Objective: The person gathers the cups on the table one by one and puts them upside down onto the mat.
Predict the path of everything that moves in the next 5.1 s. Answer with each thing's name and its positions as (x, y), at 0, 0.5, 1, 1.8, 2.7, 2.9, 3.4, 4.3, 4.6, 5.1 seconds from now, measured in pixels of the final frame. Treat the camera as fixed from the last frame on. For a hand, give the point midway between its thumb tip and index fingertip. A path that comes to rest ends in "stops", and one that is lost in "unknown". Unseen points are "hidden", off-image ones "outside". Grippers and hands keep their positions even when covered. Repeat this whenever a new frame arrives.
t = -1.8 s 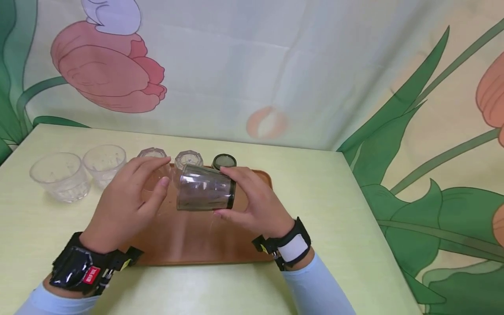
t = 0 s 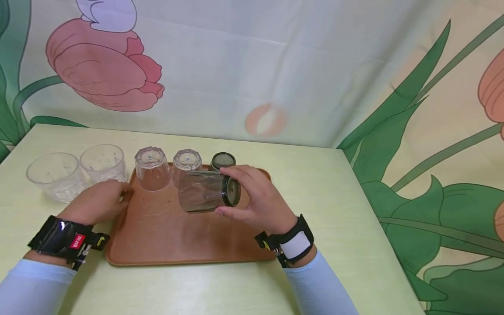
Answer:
smoky gray glass cup: (208, 192) (213, 191) (220, 193) (221, 199) (219, 205) stops

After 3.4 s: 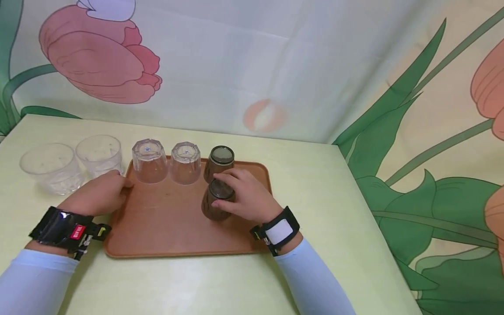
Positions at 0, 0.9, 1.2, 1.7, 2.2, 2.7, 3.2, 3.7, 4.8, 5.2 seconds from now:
left hand: (142, 189) (141, 191) (141, 190) (140, 190) (143, 187) (140, 161) (131, 149) (127, 148) stops

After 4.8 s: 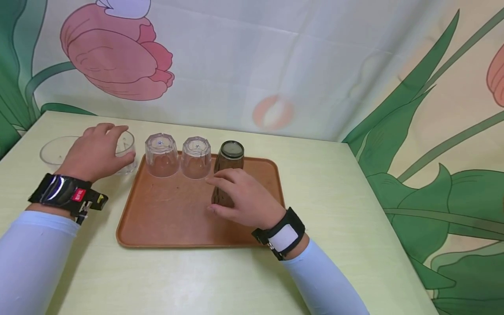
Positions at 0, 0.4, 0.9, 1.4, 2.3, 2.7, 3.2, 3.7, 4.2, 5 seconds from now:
clear faceted glass cup: (117, 151) (118, 151) (118, 152) (119, 152) (116, 150) (116, 150) (121, 154) (132, 158) (145, 161) (165, 170)
left hand: (139, 142) (140, 144) (140, 145) (141, 144) (139, 142) (138, 141) (140, 143) (147, 146) (156, 148) (173, 153)

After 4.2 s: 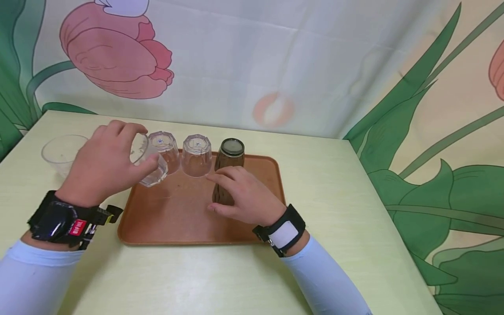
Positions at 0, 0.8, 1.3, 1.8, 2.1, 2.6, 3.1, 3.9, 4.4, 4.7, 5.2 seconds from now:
clear faceted glass cup: (146, 159) (166, 168) (181, 173) (193, 178) (198, 179) stops
left hand: (156, 146) (173, 152) (184, 159) (193, 163) (197, 163) (201, 166) (203, 166) (197, 165) (176, 148) (160, 161) (157, 168)
right hand: (208, 188) (208, 188) (206, 187) (206, 186) (208, 184) (209, 182) (209, 180) stops

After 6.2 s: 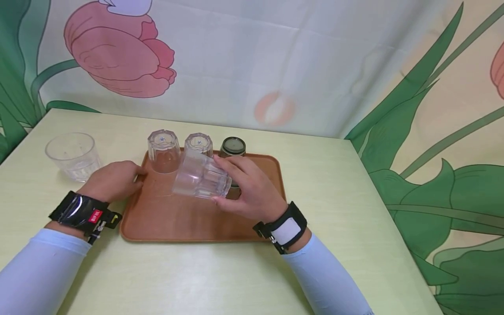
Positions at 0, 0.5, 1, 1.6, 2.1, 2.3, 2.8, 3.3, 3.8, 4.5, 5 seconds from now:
clear faceted glass cup: (202, 176) (202, 176) (202, 171) (198, 167) (196, 168) (196, 167) (192, 170) (196, 175) (194, 178) (194, 183) (194, 183)
right hand: (213, 176) (213, 176) (213, 171) (209, 166) (204, 163) (202, 163) (197, 162) (195, 165) (191, 168) (189, 172) (188, 171)

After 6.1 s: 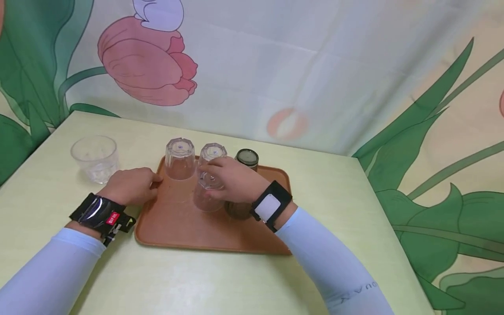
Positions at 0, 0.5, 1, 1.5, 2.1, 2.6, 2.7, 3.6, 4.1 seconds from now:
left hand: (166, 186) (168, 186) (175, 169) (197, 159) (211, 158) (212, 159) (213, 160) (185, 141) (158, 140)
right hand: (204, 177) (211, 175) (221, 168) (234, 162) (240, 161) (239, 162) (238, 163) (234, 166) (232, 168)

